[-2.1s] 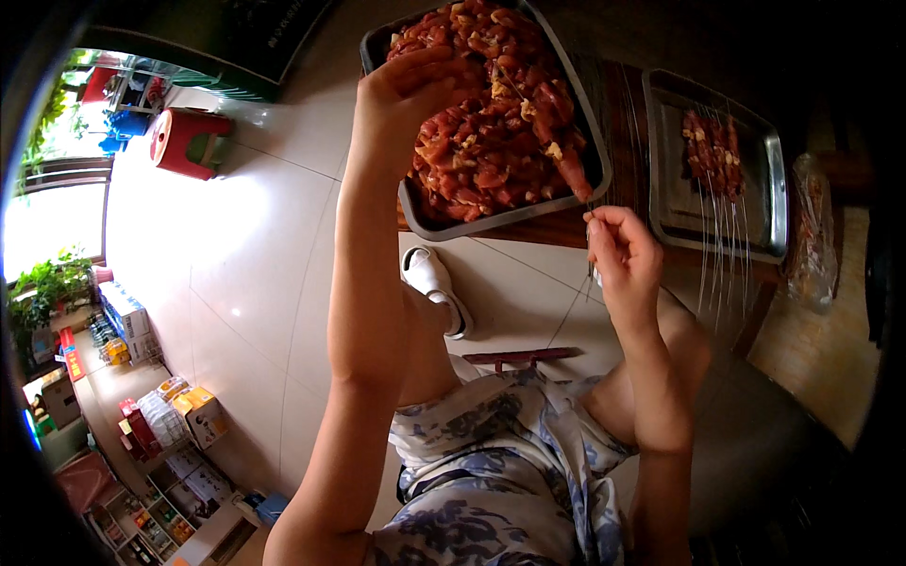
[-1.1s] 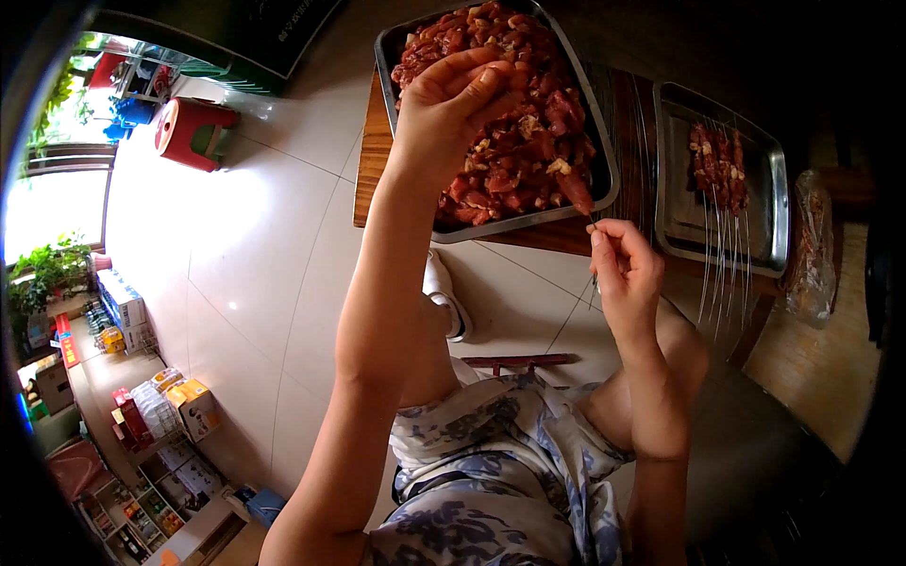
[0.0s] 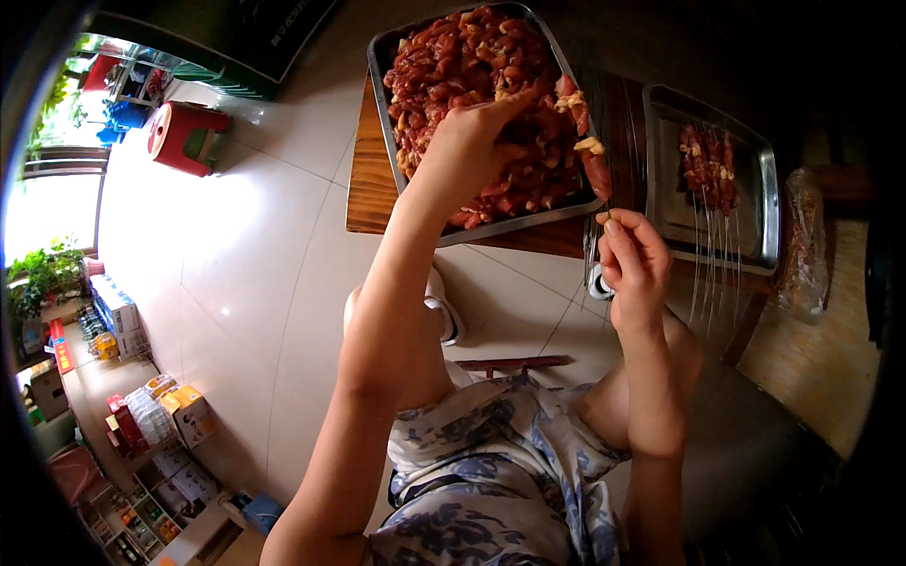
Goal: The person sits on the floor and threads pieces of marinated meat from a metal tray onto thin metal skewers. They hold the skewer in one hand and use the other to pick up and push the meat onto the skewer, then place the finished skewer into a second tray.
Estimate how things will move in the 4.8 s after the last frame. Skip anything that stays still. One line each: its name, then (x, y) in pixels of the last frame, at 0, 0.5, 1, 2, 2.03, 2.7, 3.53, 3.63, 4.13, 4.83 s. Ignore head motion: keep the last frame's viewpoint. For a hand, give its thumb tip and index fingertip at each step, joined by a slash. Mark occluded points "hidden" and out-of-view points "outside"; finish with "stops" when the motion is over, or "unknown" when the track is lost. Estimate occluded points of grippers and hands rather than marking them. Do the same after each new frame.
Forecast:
thin metal skewer: (593, 164) (561, 169) (724, 210) (703, 211) stops
thin metal skewer: hidden hidden hidden (550, 212) (537, 220) (507, 189) (691, 172) (649, 172) (580, 170) (578, 183)
red meat chunk: (566, 93) (534, 105) hidden hidden hidden hidden hidden hidden hidden hidden
left hand: (521, 139)/(530, 85) (544, 121)/(547, 105) (502, 100)/(492, 62) (468, 69)/(511, 57) (466, 69)/(518, 54) (473, 78)/(533, 61) (401, 112)/(399, 108) (410, 120)/(409, 119) (446, 83)/(478, 85) (472, 123)/(463, 107)
right hand: (610, 225)/(599, 224) (586, 229)/(576, 229) (714, 208)/(722, 203) (578, 247)/(585, 247) (572, 254)/(579, 254) (562, 267)/(558, 268) (663, 213)/(631, 203) (630, 217)/(599, 211) (589, 224)/(580, 201) (600, 225)/(593, 206)

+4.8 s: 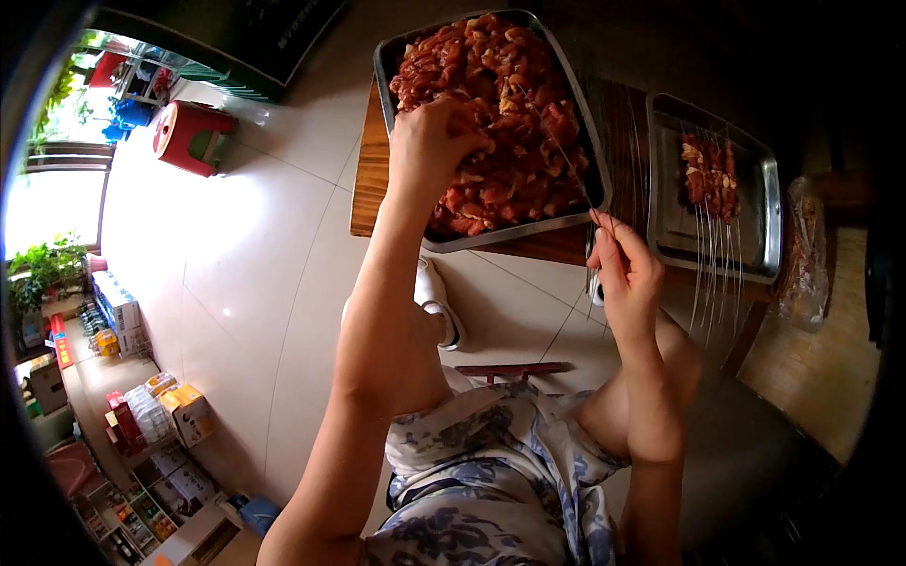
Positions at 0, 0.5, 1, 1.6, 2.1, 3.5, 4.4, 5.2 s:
thin metal skewer: (580, 191) (572, 177) (535, 186) (574, 187) (535, 190) (549, 196) (584, 173) (573, 183)
stringy fatty meat piece: hidden (447, 150) (465, 123) (509, 100) (462, 99) (502, 123) (559, 113) (544, 118)
left hand: (477, 129)/(467, 114) (457, 163)/(456, 142) (451, 95)/(462, 74) (502, 123)/(502, 95) (465, 99)/(457, 57) (511, 119)/(507, 83) (426, 84)/(428, 72) (462, 94)/(481, 81)
right hand: (602, 233)/(595, 214) (598, 230)/(591, 212) (582, 247)/(575, 229) (597, 234)/(590, 218) (583, 251)/(573, 240) (578, 249)/(565, 240) (604, 237)/(596, 219) (596, 258)/(590, 246)

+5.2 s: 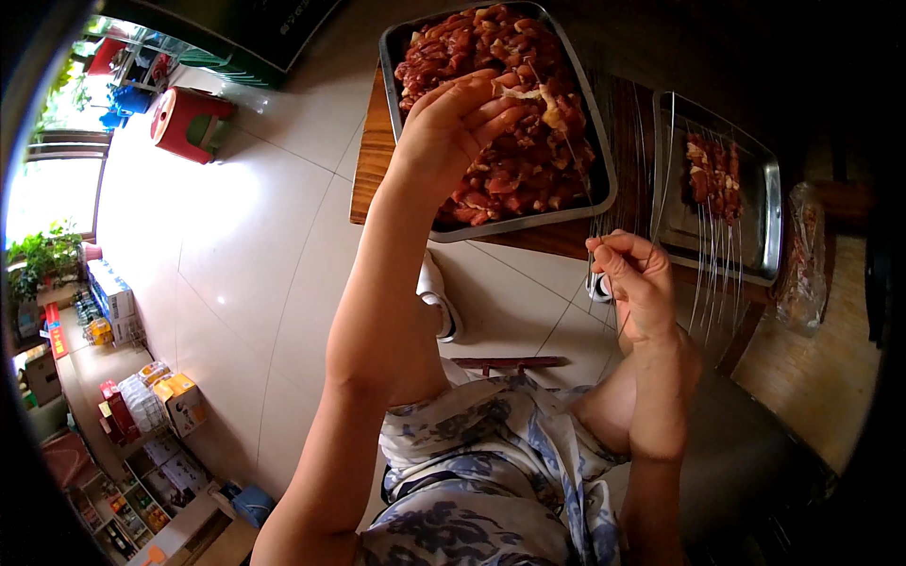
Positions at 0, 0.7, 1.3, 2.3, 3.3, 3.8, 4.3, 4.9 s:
thin metal skewer: (579, 177) (563, 189) (564, 189) (565, 186) (580, 183) (570, 191) (569, 190) (584, 184)
stringy fatty meat piece: (552, 110) (528, 128) (526, 134) (528, 133) (576, 163) (556, 160) (557, 165) (587, 179)
left hand: (470, 82)/(489, 71) (485, 85)/(502, 76) (492, 89)/(500, 81) (499, 104)/(512, 84) (569, 150)/(565, 116) (520, 103)/(523, 78) (509, 101)/(526, 96) (578, 168)/(582, 152)
right hand: (600, 252)/(595, 241) (583, 255)/(604, 261) (593, 257)/(612, 264) (589, 249)/(606, 264) (589, 246)/(606, 252) (590, 255)/(608, 262) (593, 257)/(610, 263) (593, 245)/(608, 250)

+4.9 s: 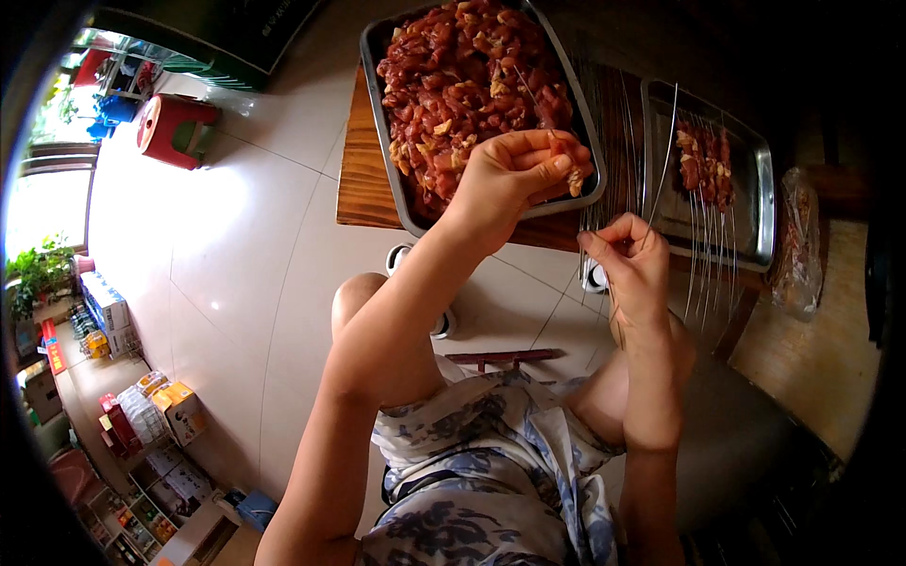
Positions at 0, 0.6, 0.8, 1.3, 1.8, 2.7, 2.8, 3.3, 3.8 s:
thin metal skewer: (572, 175) (574, 170) (554, 175) (568, 162) (552, 170) (557, 163) (556, 166) (530, 180) (532, 185)
stringy fatty meat piece: (575, 170) (570, 156) (552, 163) (563, 145) (548, 159) (548, 149) (547, 152) (525, 170) (525, 177)
pale fat piece: hidden hidden hidden hidden hidden hidden hidden (447, 82) (456, 99)
left hand: (566, 160)/(569, 143) (436, 122)/(440, 104) (443, 109)/(452, 86) (453, 111)/(468, 94) (418, 63)/(449, 67) (439, 130)/(443, 115) (441, 114)/(447, 102) (427, 76)/(439, 60) (437, 89)/(447, 73)
right hand: (583, 237)/(599, 242) (580, 220)/(567, 217) (572, 224)/(555, 221) (588, 222)/(570, 207) (589, 234)/(578, 208) (591, 230)/(581, 210) (590, 231)/(580, 211) (578, 238)/(570, 221) (580, 242)/(563, 236)

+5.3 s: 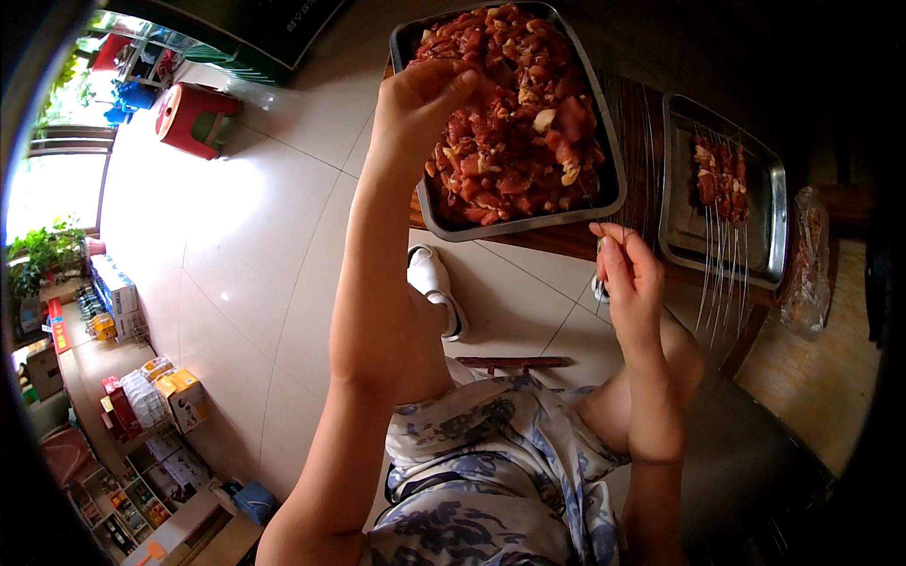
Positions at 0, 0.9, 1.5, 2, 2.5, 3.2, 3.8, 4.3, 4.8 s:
stringy fatty meat piece: (568, 164) (569, 173) (564, 182) (566, 180) (568, 174) (570, 174) (571, 175) (572, 176) (581, 179)
pale fat piece: (544, 120) (543, 137) (537, 142) (540, 141) (543, 135) (545, 138) (545, 139) (546, 141) (557, 145)
red meat strip: (473, 82) (504, 94) (482, 68) (502, 79) (498, 68) (497, 71) (506, 78) (513, 90) (554, 125)
left hand: (474, 79)/(478, 72) (496, 95)/(508, 87) (477, 71)/(487, 64) (503, 86)/(505, 72) (503, 73)/(510, 66) (497, 71)/(502, 63) (500, 69)/(505, 65) (497, 77)/(511, 71) (549, 115)/(562, 118)

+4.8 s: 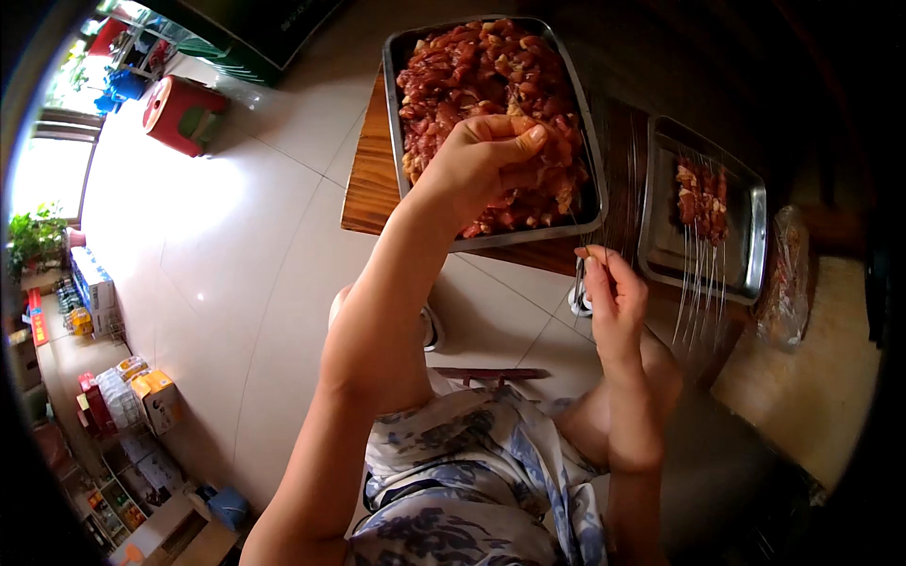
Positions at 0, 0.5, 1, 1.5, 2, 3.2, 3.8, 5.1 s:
thin metal skewer: (565, 201) (575, 204) (581, 199) (583, 200) (622, 189) (689, 232) stops
thin metal skewer: hidden hidden hidden hidden hidden (584, 199) (577, 202) (565, 245)
stringy fatty meat piece: (563, 195) (575, 201) (582, 203) (585, 205) (627, 194) hidden hidden hidden
pale fat piece: (543, 161) (556, 166) (570, 173) (599, 170) (623, 168) hidden hidden hidden
red meat strip: (541, 141) (560, 141) (557, 128) (564, 122) (613, 122) hidden hidden hidden
left hand: (537, 133)/(549, 135) (571, 159)/(574, 151) (563, 149)/(569, 136) (572, 149)/(579, 144) (596, 203)/(595, 173) (506, 111)/(506, 76) (529, 129)/(527, 98) (527, 151)/(527, 131)
right hand: (592, 260)/(581, 254) (587, 254)/(574, 248) (593, 250)/(577, 246) (595, 249)/(579, 245) (633, 243)/(622, 231) (594, 255)/(589, 232) (595, 257)/(590, 238) (750, 292)/(768, 273)

